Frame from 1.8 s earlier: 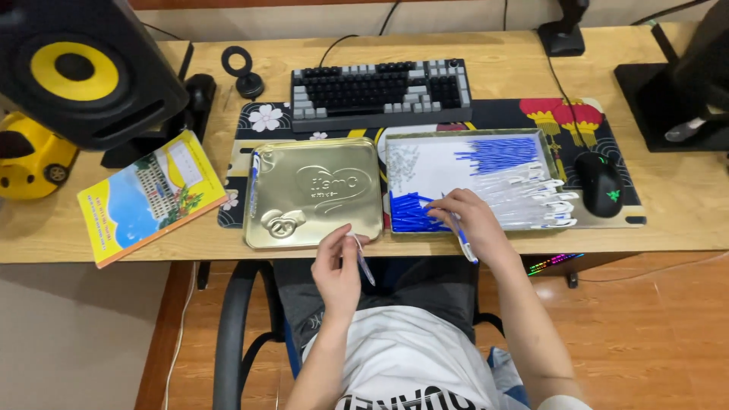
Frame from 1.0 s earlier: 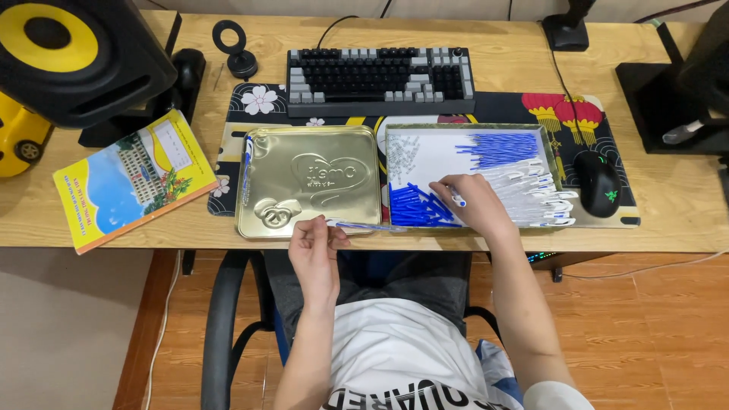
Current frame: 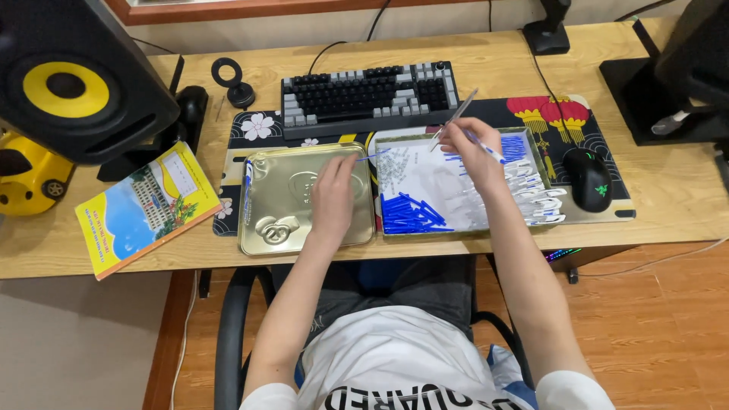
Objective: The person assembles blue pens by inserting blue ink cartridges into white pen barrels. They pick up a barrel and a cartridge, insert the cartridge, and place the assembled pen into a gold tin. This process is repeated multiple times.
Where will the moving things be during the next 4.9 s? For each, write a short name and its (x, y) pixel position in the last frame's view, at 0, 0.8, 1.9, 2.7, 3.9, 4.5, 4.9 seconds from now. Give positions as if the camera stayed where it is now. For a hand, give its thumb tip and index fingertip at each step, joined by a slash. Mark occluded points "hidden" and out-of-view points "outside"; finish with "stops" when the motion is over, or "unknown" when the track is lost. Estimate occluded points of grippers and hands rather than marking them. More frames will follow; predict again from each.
blue and white pen: (485, 148) (555, 218) (512, 241) (466, 270) (419, 273) (441, 277) (434, 229)
blue and white pen: (247, 188) (247, 188) (254, 175) hidden (361, 241) (399, 249) (356, 245)
left hand: (345, 176)/(356, 157) (407, 157)/(406, 135) (273, 190)/(264, 178) (417, 256)/(423, 246) (361, 243)/(359, 231) (393, 251)/(395, 240) (351, 248)/(354, 232)
right hand: (449, 126)/(445, 125) (543, 192)/(534, 190) (466, 215)/(450, 220) (419, 242)/(415, 241) (374, 244)/(378, 243) (404, 239)/(398, 242) (408, 212)/(414, 206)

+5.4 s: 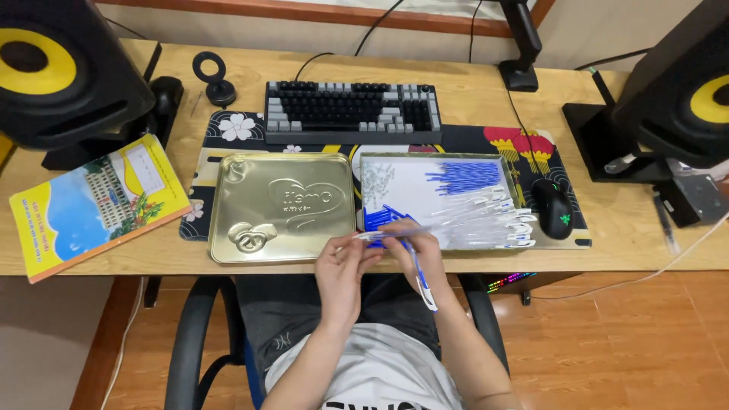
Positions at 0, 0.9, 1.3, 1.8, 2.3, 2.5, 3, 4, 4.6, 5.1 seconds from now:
blue and white pen: (419, 276) (460, 164) (530, 240) (521, 239) (455, 245) (407, 222) (338, 213) (355, 216) (356, 227) (360, 233)
blue and white pen: (393, 233) (450, 130) hidden hidden hidden hidden hidden hidden hidden hidden
thin blue ink cartridge: hidden hidden hidden hidden hidden hidden hidden (445, 221) (436, 249) (437, 267)
left hand: (357, 240)/(358, 240) (339, 193)/(338, 189) (448, 169)/(445, 170) (365, 190)/(368, 185) (466, 238)/(465, 225) (413, 232)/(414, 221) (341, 233)/(341, 228) (387, 241)/(375, 220) (390, 247)/(377, 231) (395, 250)/(378, 231)
right hand: (383, 238)/(380, 230) (437, 135)/(432, 130) (515, 212)/(512, 206) (509, 218)/(501, 208) (460, 219)/(453, 195) (439, 199)/(438, 161) (417, 209)/(414, 206) (444, 223)/(459, 218) (415, 247)/(418, 244) (400, 251)/(397, 250)

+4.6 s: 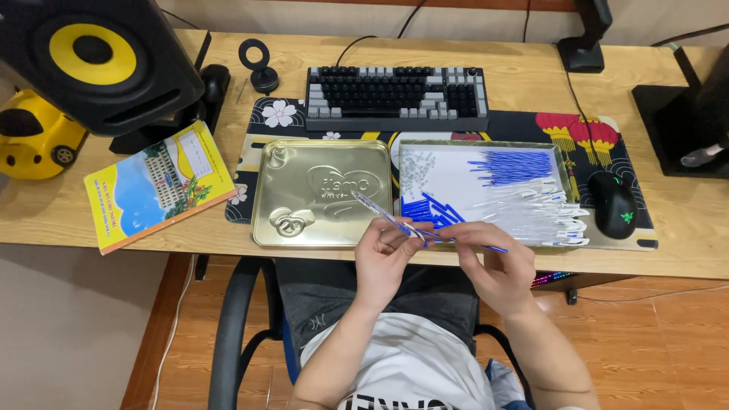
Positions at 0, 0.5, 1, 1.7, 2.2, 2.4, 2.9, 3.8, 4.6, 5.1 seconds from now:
blue and white pen: (388, 216) (392, 222) (408, 226) (467, 185) (484, 162) (505, 158) (561, 143) (467, 113) hidden hidden
thin blue ink cartridge: (472, 244) (472, 263) (477, 267) (490, 221) (500, 187) (520, 179) (568, 170) (474, 139) (518, 180) (544, 204)
left hand: (423, 239)/(409, 221) (429, 241)/(411, 221) (436, 244)/(424, 224) (437, 227)/(439, 202) (426, 224)/(439, 199) (423, 223)/(437, 202) (449, 199)/(448, 195) (385, 201)/(387, 193) (500, 172)/(489, 161) (423, 180)/(425, 180)
right hand: (449, 240)/(452, 237) (433, 244)/(429, 243) (433, 239)/(429, 236) (463, 186)/(456, 189) (489, 162)/(474, 162) (513, 153)/(499, 149) (566, 142)/(549, 139) (460, 118)/(455, 120) (568, 192)/(571, 189) (525, 196)/(533, 198)

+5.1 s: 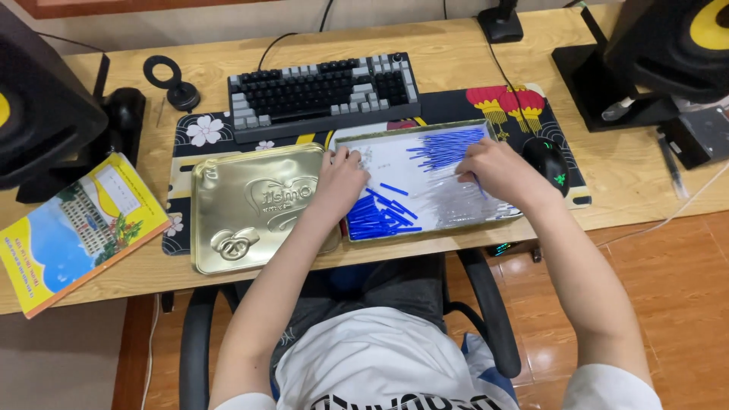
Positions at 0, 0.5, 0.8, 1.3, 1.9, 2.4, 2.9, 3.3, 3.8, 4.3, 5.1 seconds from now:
black computer mouse: (547, 165) (547, 165) (547, 165) (538, 164) (525, 158) (519, 163) (530, 162) (533, 159) (536, 175) stops
left hand: (360, 180)/(363, 180) (332, 210)/(350, 196) (267, 255)/(272, 240) (244, 268)/(227, 300) (266, 281)/(241, 326) outside outside outside (319, 254)/(320, 249) stops
right hand: (460, 180)/(468, 181) (473, 164)/(475, 160) (457, 152)/(453, 142) (525, 154)/(545, 146) (523, 163)/(531, 142) (515, 171)/(519, 149) (524, 169)/(541, 148) (526, 166)/(544, 143) (476, 177)/(470, 170) (445, 187)/(446, 184) (444, 179)/(443, 176)

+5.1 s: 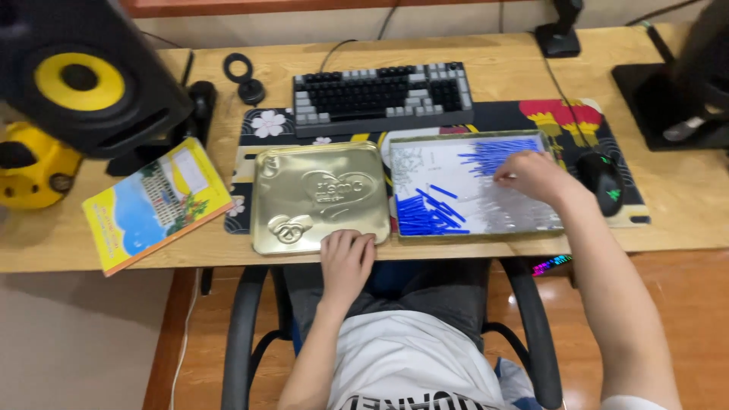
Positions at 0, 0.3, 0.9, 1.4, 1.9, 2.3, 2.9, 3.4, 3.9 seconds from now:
clear pen barrel with white clip: hidden hidden hidden hidden (382, 232) (379, 237) (386, 258) stops
black computer mouse: (600, 183) (600, 183) (600, 183) (600, 183) (600, 183) (600, 183) (600, 183) (600, 183) (585, 176)
left hand: (372, 242)/(373, 239) (370, 241)/(372, 240) (373, 248)/(370, 244) (431, 229)/(431, 205) (377, 242)/(378, 226) (378, 247)/(378, 232) (392, 260)/(392, 256) stops
right hand: (497, 182)/(496, 180) (514, 181)/(509, 183) (517, 171)/(512, 175) (433, 215)/(431, 213) (452, 172)/(450, 167) (433, 176)/(422, 160) (400, 251)/(398, 246) (409, 252)/(396, 233) (573, 179)/(599, 156)

